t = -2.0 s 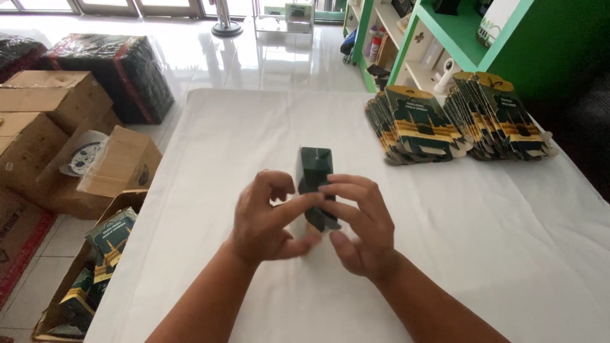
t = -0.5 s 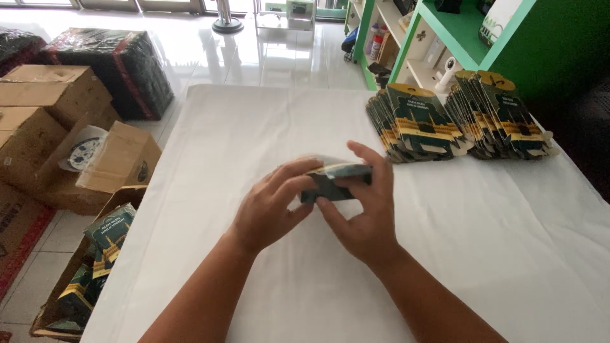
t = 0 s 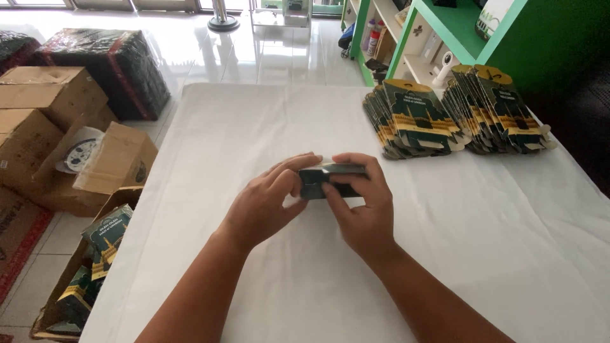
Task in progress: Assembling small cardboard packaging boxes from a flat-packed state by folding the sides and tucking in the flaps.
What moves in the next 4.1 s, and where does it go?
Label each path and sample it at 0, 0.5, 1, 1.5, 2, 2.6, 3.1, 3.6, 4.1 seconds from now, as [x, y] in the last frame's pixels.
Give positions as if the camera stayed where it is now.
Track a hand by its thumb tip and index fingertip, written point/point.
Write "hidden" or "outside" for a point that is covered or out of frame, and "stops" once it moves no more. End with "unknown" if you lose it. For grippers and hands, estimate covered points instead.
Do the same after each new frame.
green and gold cardboard gift box: [330, 181] [327, 182] [326, 180] [315, 178] [306, 171] [310, 164] [308, 163] [334, 191] [329, 183]
left hand: [306, 196]/[298, 194] [314, 202]/[296, 194] [314, 199]/[298, 193] [305, 190]/[315, 178] [315, 188]/[312, 181] [296, 181]/[287, 158] [319, 217]/[303, 157] [329, 231]/[330, 204] [325, 222]/[318, 189]
right hand: [324, 187]/[328, 189] [326, 185]/[330, 192] [327, 188]/[329, 196] [327, 188]/[324, 169] [323, 192]/[324, 162] [333, 181]/[339, 160] [323, 209]/[319, 173] [361, 177]/[355, 164] [328, 192]/[345, 151]

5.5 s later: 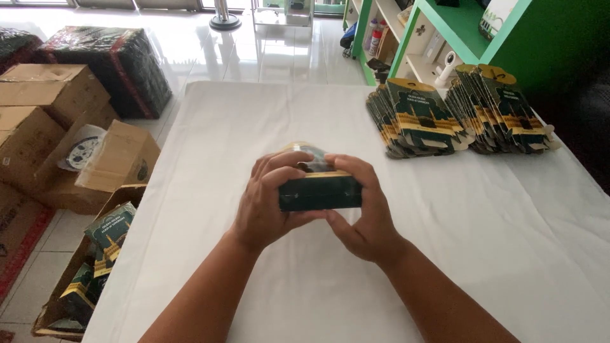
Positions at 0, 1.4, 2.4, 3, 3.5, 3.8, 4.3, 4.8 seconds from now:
left hand: [333, 217]/[302, 172] [340, 222]/[291, 133] [337, 210]/[302, 142] [284, 173]/[294, 172] [288, 163]/[289, 168] [283, 165]/[285, 167] [307, 184]/[310, 165] [303, 181]/[301, 163]
right hand: [323, 208]/[338, 163] [339, 183]/[348, 147] [383, 189]/[349, 165] [355, 177]/[351, 174] [362, 168]/[352, 168] [363, 168]/[354, 161] [330, 192]/[333, 166] [345, 180]/[349, 158]

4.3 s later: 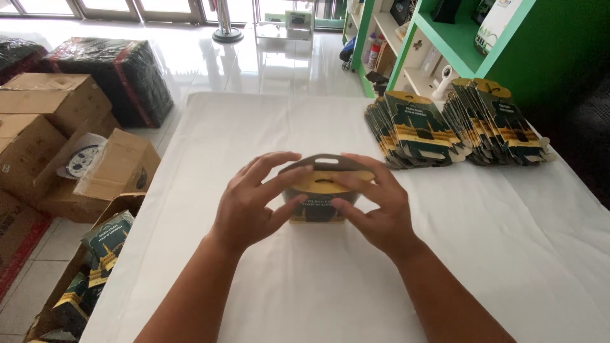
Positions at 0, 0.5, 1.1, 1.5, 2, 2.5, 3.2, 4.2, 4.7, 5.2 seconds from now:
green and gold cardboard gift box: [322, 191] [321, 190] [322, 192] [328, 191] [320, 178] [84, 192] [111, 243] stops
green and gold cardboard gift box: [419, 127] [419, 127] [419, 127] [419, 127] [419, 127] [419, 127] [419, 127] [418, 130] [308, 186] [319, 163]
left hand: [307, 194]/[310, 175] [303, 191]/[302, 173] [313, 190]/[309, 179] [316, 184]/[321, 170] [312, 209]/[299, 172] [52, 217]/[39, 205] [220, 166]/[209, 140] [323, 193]/[315, 175] [255, 154]/[294, 171] [296, 164]/[305, 155]
right hand: [330, 202]/[333, 176] [345, 190]/[349, 168] [334, 195]/[348, 185] [336, 193]/[340, 174] [337, 190]/[376, 149] [328, 202]/[328, 175] [320, 204]/[319, 192] [414, 114]/[424, 112] [329, 178]/[326, 177] [361, 171]/[357, 155]

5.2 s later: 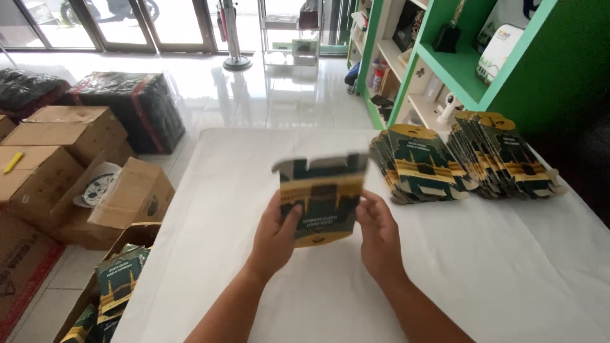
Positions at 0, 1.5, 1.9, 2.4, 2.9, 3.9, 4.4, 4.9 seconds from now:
green and gold cardboard gift box: [320, 200] [329, 224] [322, 216] [335, 213] [331, 212] [347, 207] [334, 206] [330, 200]
left hand: [298, 203]/[306, 193] [300, 224]/[302, 216] [318, 231]/[327, 219] [322, 239]/[327, 230] [322, 241]/[321, 241] [330, 237]/[328, 222] [323, 233]/[311, 232] [326, 231]/[308, 216]
right hand: [361, 208]/[357, 190] [362, 224]/[352, 214] [339, 246]/[359, 228] [338, 242]/[349, 228] [327, 248]/[328, 239] [342, 240]/[337, 231] [342, 241]/[361, 232] [345, 245]/[321, 231]

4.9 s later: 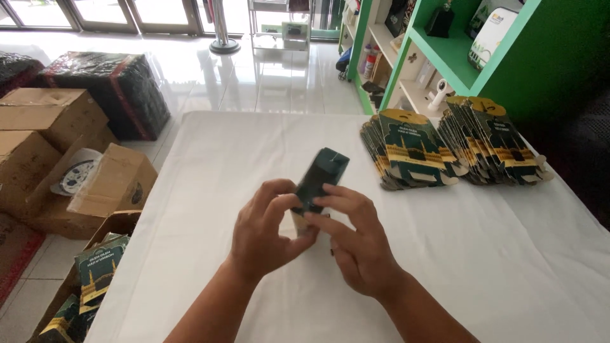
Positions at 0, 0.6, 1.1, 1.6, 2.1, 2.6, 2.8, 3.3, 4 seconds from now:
green and gold cardboard gift box: [318, 186] [333, 206] [332, 208] [334, 208] [323, 201] [321, 205] [313, 201] [312, 188] [315, 210]
left hand: [315, 218]/[295, 202] [314, 221]/[314, 213] [326, 230]/[299, 225] [319, 230]/[305, 220] [310, 214]/[308, 199] [326, 221]/[333, 207] [321, 219]/[320, 209] [297, 206]/[287, 182] [322, 248]/[309, 203]
right hand: [334, 232]/[310, 218] [323, 220]/[330, 205] [330, 211]/[331, 207] [327, 217]/[338, 219] [343, 210]/[330, 190] [333, 213]/[331, 204] [337, 211]/[329, 195] [338, 210]/[339, 186] [338, 230]/[340, 177]

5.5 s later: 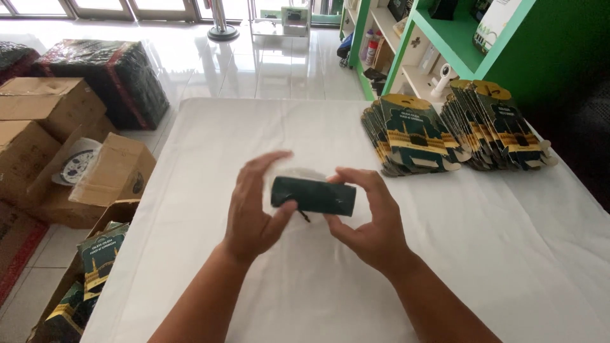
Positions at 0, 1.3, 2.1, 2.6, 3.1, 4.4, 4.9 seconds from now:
green and gold cardboard gift box: [314, 194] [315, 142] [310, 184] [323, 203] [316, 190] [319, 190] [321, 195]
left hand: [296, 204]/[284, 157] [283, 173]/[261, 148] [325, 212]/[278, 153] [331, 227]/[314, 176] [332, 215]/[279, 153] [311, 195]/[300, 176] [316, 198]/[306, 190]
right hand: [325, 215]/[340, 167] [350, 178]/[413, 141] [352, 188]/[347, 177] [345, 200]/[339, 198] [348, 196]/[346, 180] [344, 195]/[349, 167] [339, 197]/[351, 190]

